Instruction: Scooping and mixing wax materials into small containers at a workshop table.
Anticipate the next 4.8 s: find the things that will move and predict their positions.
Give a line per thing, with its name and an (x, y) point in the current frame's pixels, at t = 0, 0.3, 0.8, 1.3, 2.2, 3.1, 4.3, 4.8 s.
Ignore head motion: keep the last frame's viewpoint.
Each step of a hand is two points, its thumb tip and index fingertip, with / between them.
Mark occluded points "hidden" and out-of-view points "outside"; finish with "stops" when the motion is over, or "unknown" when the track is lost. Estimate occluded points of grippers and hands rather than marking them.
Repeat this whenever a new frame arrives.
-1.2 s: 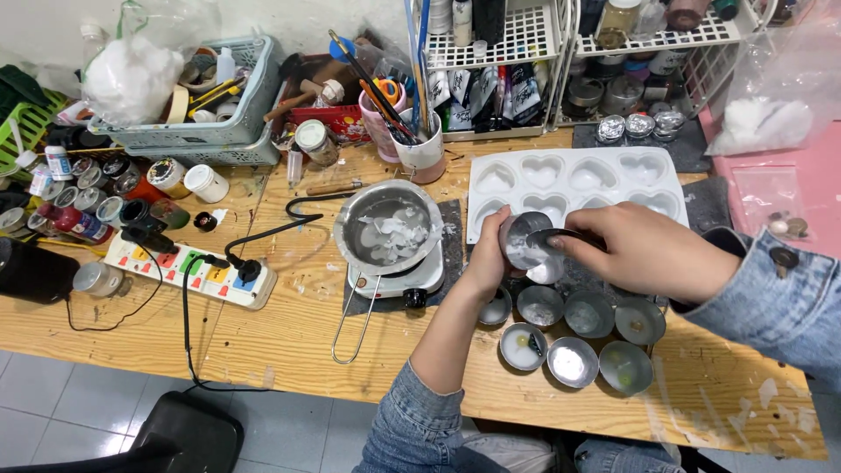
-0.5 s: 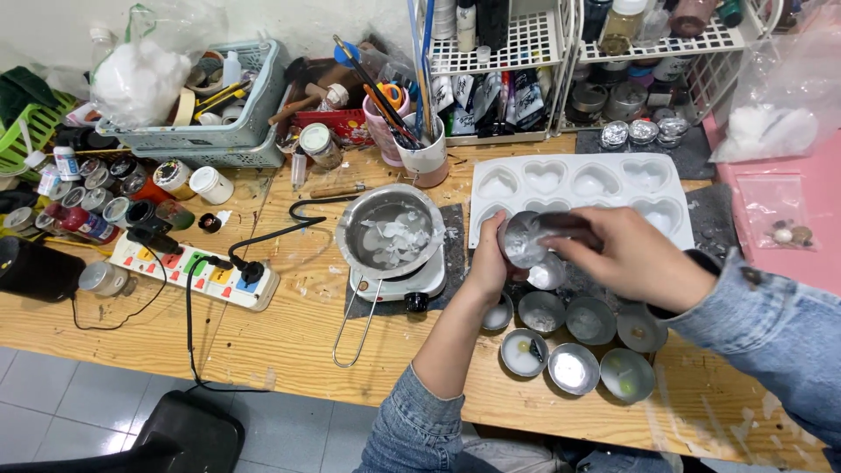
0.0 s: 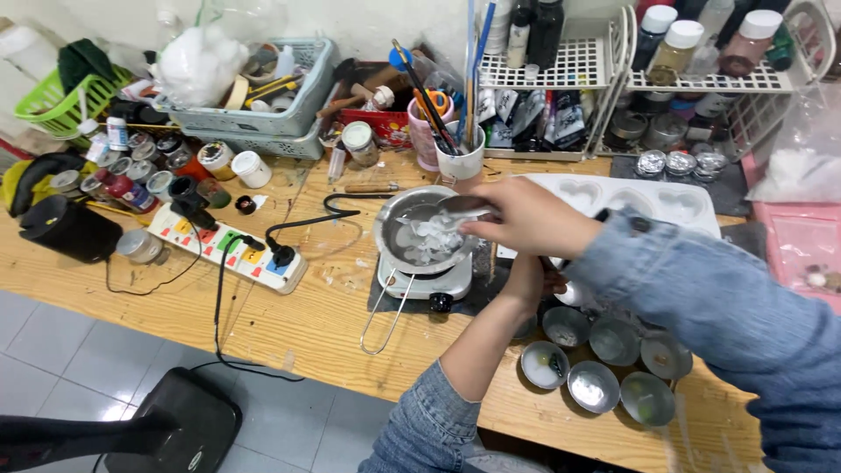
small metal cup: (553, 273) (556, 254) (559, 256) (569, 256) (560, 230) (550, 251) (557, 254) (559, 254)
metal spoon: (468, 214) (475, 194) (605, 254) (589, 251) (585, 227) (573, 235) stops
left hand: (532, 231)/(560, 254) (527, 221)/(562, 243) (531, 229)/(572, 251) (538, 232)/(571, 246) (560, 237)/(550, 211) (523, 227)/(553, 233) (534, 222)/(567, 238) (537, 225)/(572, 249)
right hand: (466, 231)/(465, 202) (474, 215)/(478, 197) (633, 275)/(636, 244) (628, 272)/(619, 241) (616, 254)/(609, 235) (612, 256)/(600, 238) (612, 262)/(597, 225) (620, 258)/(607, 236)

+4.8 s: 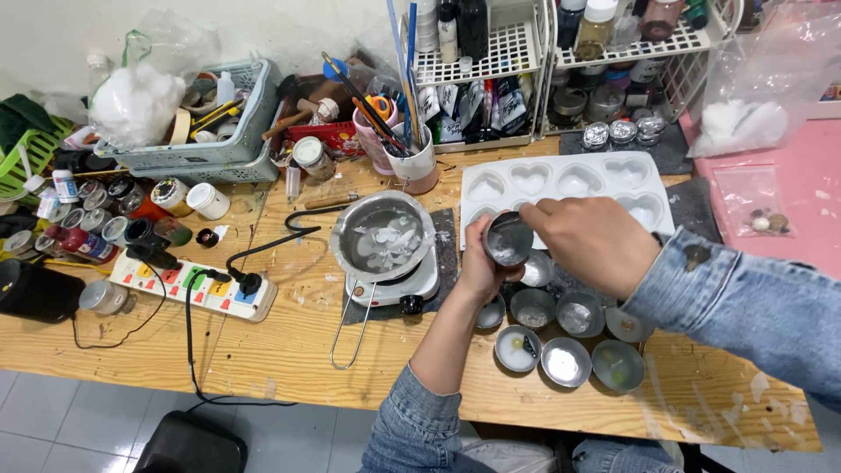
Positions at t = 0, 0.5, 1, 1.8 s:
small metal cup: (507, 239) (518, 255) stops
metal spoon: (511, 219) (518, 239) stops
left hand: (482, 214)/(518, 232) (503, 220)/(524, 249) (511, 227)/(519, 261) (498, 221)/(527, 232)
right hand: (554, 234)/(540, 215) (559, 246)/(536, 216) (562, 239)/(549, 228) (562, 261)/(556, 248)

